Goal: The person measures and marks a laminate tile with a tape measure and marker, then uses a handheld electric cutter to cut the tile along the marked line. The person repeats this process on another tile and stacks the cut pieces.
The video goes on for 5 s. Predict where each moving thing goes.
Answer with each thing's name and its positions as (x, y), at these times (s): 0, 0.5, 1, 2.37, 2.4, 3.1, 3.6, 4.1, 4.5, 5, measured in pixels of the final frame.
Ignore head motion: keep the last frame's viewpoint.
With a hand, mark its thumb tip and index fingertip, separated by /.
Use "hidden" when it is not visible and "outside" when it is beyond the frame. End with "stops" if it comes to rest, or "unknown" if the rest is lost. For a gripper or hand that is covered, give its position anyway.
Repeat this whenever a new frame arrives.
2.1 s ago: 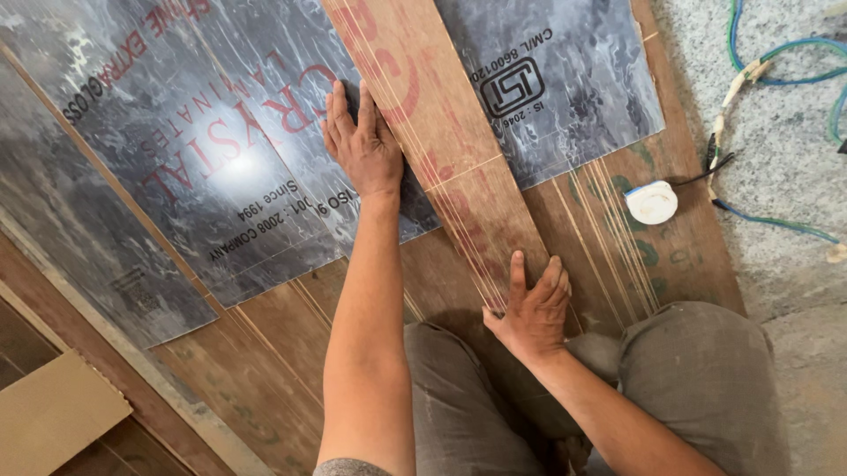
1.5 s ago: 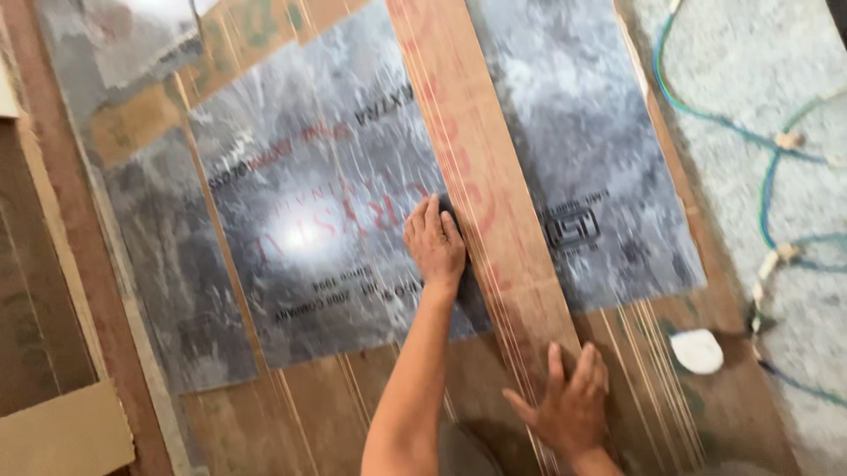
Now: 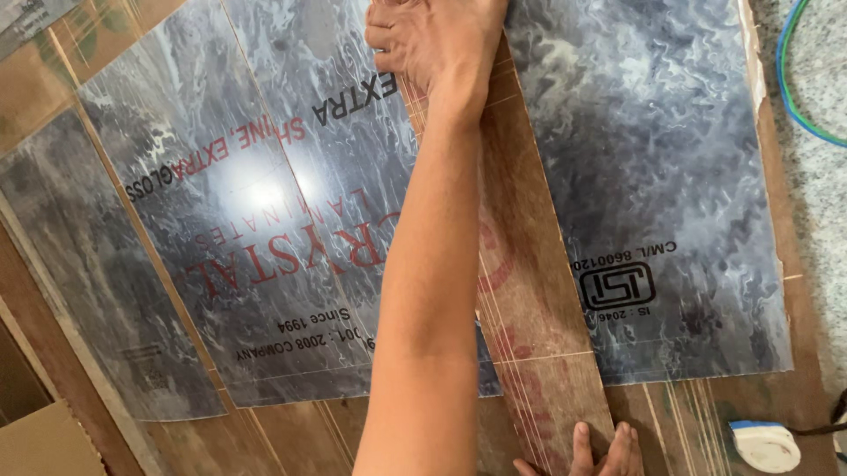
long plywood strip: (510, 212) (526, 218) (512, 276) outside outside outside outside (520, 256) (523, 270) hidden
right hand: (523, 461)/(582, 420) (525, 461)/(587, 421) (525, 455)/(586, 422) (512, 414)/(574, 398) (512, 414)/(574, 398) (512, 417)/(576, 399) (516, 414)/(577, 401) (518, 418)/(581, 406) (519, 419)/(581, 406) (612, 424)/(657, 400)

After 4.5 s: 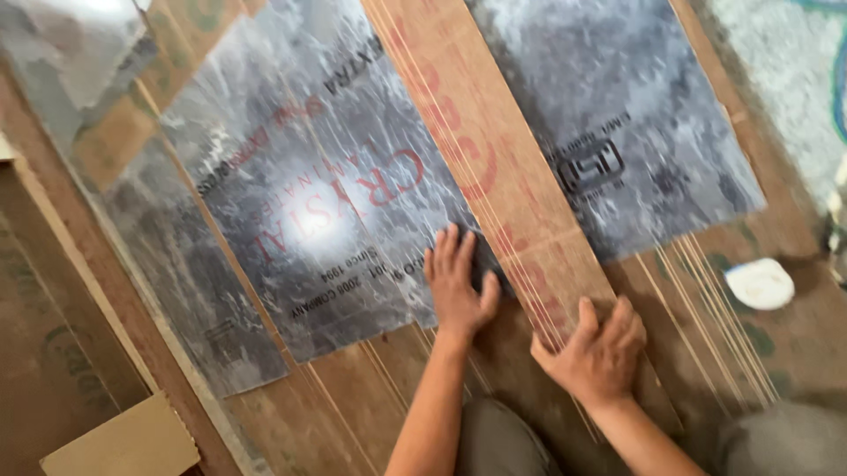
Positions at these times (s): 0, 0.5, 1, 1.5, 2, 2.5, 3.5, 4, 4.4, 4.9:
long plywood strip: (476, 132) (454, 69) (443, 56) outside stops
red electric cutter: hidden outside outside outside (764, 262) (735, 264) (740, 283) (729, 246) (682, 173) (607, 34)
left hand: (490, 270)/(465, 232) (505, 121)/(474, 96) (501, 114)/(471, 90) (505, 112)/(472, 86) (504, 112)/(473, 86) (506, 114)/(476, 89) (484, 72)/(438, 53) (490, 87)/(443, 66) (495, 96)/(447, 75) (503, 102)/(454, 81)
right hand: (541, 332)/(590, 299) (621, 308)/(656, 273) outside outside (778, 321)/(779, 289) (730, 330)/(736, 300) (736, 360)/(750, 350) (706, 320)/(722, 314) (664, 240)/(683, 239) (591, 81)/(613, 87)

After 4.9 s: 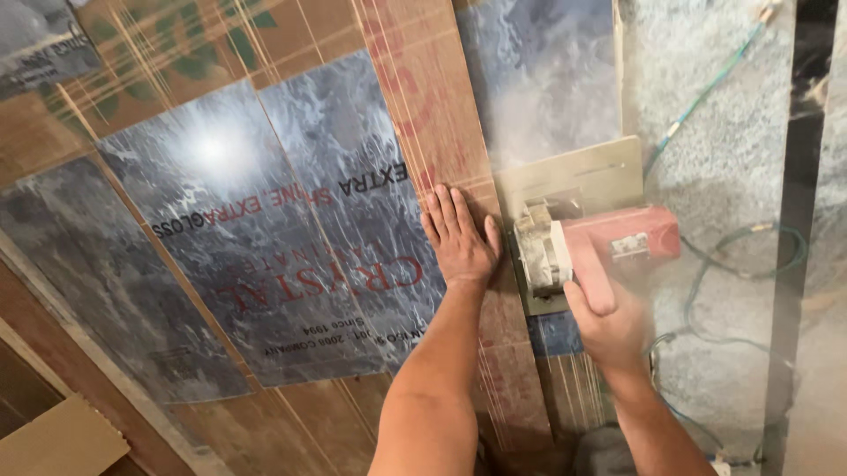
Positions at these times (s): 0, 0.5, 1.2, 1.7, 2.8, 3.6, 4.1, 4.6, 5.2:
red electric cutter: (585, 241) (565, 125) outside outside outside outside stops
gray laminate strip with ragged edge: (549, 93) (549, 93) (549, 93) (549, 93) (549, 93) (561, 190) (570, 223) (567, 423) outside
left hand: (489, 220)/(452, 190) (493, 216)/(455, 187) (492, 214)/(453, 185) (483, 212)/(447, 183) (477, 210)/(440, 182) (483, 195)/(447, 168) (401, 373)/(366, 367) (394, 401)/(364, 426) (355, 374)/(367, 370)
right hand: (570, 284)/(580, 283) (552, 148)/(558, 170) outside outside outside (581, 313)/(647, 301) (608, 333)/(618, 309) outside/(659, 469) unknown

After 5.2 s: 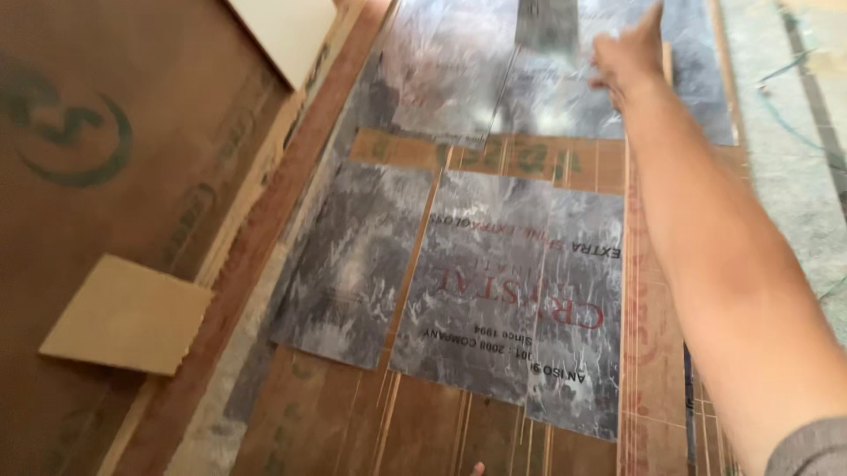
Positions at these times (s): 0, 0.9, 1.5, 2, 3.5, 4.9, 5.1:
long plywood strip: (651, 238) (651, 238) (654, 262) (654, 295) (738, 280) stops
gray laminate tile printed CR and EXTRA: (582, 297) (582, 297) (582, 297) (582, 297) (616, 306) (510, 311) (492, 296)
left hand: (473, 415)/(451, 451) outside outside outside (549, 395)/(514, 389) (446, 407)/(444, 401) (427, 378)/(396, 381)
right hand: (584, 42)/(611, 8) outside outside outside (655, 426)/(682, 426) (566, 421)/(565, 427) (541, 412)/(553, 393)

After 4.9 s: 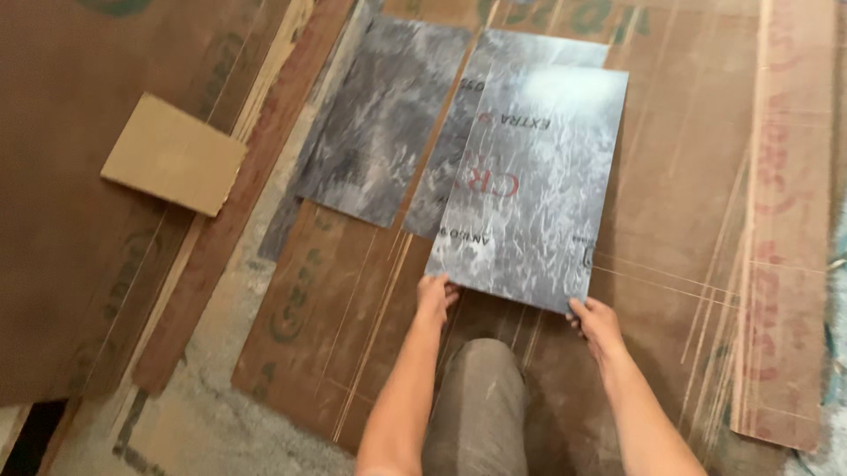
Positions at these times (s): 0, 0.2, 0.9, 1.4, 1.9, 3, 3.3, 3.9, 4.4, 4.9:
gray laminate tile printed CR and EXTRA: (529, 185) (513, 169) (514, 159) (510, 160) (522, 170) (530, 200) (572, 241) (668, 338) (538, 329) (518, 343)
gray laminate tile printed YSTAL: (463, 119) (463, 119) (490, 72) (511, 35) hidden hidden hidden hidden hidden hidden
dark gray marbled laminate tile: (381, 119) (381, 119) (381, 119) (381, 119) (381, 119) (386, 120) (386, 168) (445, 307) (490, 472) hidden
left hand: (450, 266)/(451, 262) (436, 239)/(408, 241) (429, 217)/(403, 210) (430, 209)/(403, 216) (455, 236)/(444, 251) (383, 189)/(377, 186) (395, 241)/(380, 227) (478, 396)/(484, 386) outside (427, 387)/(404, 372)
right hand: (564, 291)/(562, 297) (542, 281)/(558, 269) (515, 264)/(525, 252) (524, 252)/(534, 250) (556, 264)/(580, 256) (574, 287)/(573, 289) (657, 317)/(660, 302) (805, 458)/(801, 424) (620, 430)/(607, 409) (579, 462)/(585, 432)

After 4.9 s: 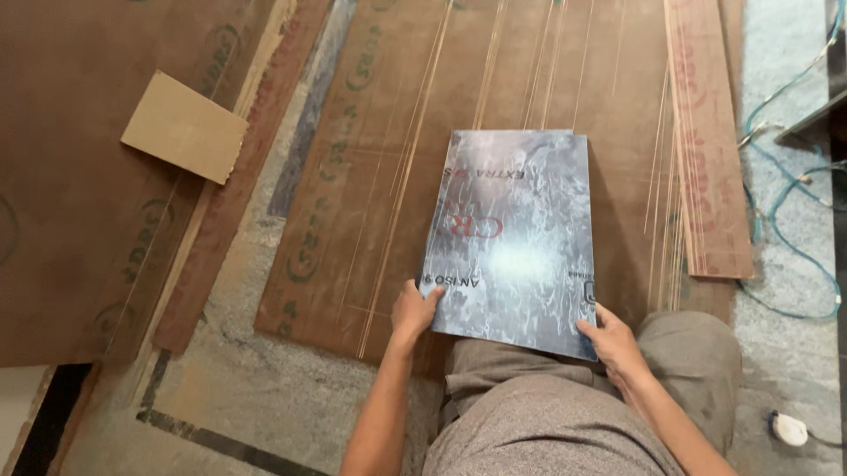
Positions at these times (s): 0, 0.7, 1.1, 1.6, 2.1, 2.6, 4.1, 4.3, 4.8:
gray laminate tile printed CR and EXTRA: (512, 235) (509, 232) (512, 230) (553, 104) (659, 141) (694, 218) (695, 206) stops
left hand: (440, 289)/(417, 286) (442, 276)/(411, 266) (457, 219)/(454, 222) (450, 165)/(448, 160) (514, 163)/(512, 151) (556, 203)/(552, 193) (568, 210)/(556, 193) (571, 214)/(552, 194) (562, 220)/(548, 202)
right hand: (576, 320)/(577, 301) (572, 288)/(568, 281) (559, 251)/(556, 246) (627, 213)/(638, 188) (666, 246)/(681, 238) (671, 283)/(703, 259) (662, 279)/(687, 268) (668, 280)/(705, 260) (686, 280)/(718, 259)

